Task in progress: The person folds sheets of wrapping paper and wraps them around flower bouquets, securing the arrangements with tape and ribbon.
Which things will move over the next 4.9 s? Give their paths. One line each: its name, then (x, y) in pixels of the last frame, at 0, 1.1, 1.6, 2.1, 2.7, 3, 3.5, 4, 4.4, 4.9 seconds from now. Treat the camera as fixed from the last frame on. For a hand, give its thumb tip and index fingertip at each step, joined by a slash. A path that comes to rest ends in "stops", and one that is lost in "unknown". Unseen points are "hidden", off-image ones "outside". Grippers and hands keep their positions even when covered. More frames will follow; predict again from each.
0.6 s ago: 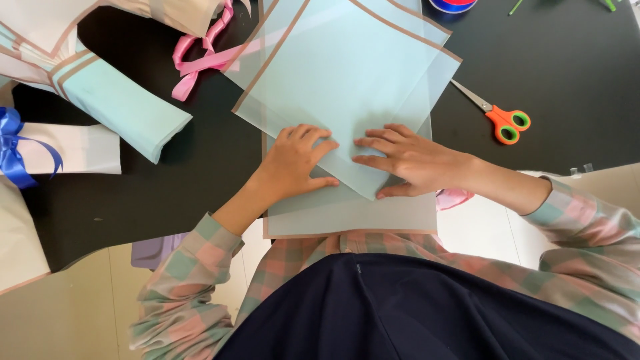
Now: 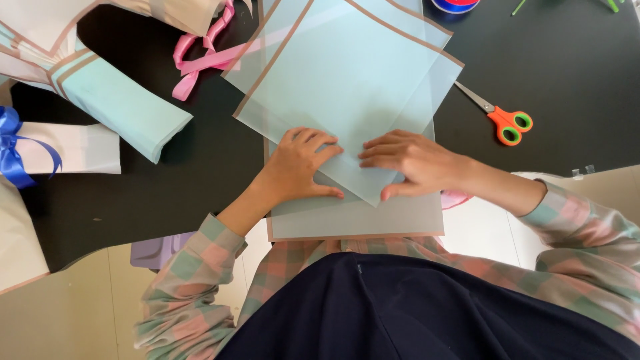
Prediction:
left hand: (346, 194)/(338, 152) (350, 172)/(335, 125) (347, 167)/(333, 121) (349, 187)/(330, 113) (336, 175)/(326, 107) (334, 148)/(326, 107) (343, 185)/(333, 116) (343, 185)/(336, 122) stops
right hand: (380, 199)/(362, 167) (393, 174)/(378, 151) (397, 187)/(380, 169) (368, 181)/(342, 171) (348, 243)/(319, 235) (353, 200)/(340, 153) (382, 196)/(365, 153) (374, 185)/(357, 158) (375, 179)/(357, 157) (374, 179)/(359, 156)

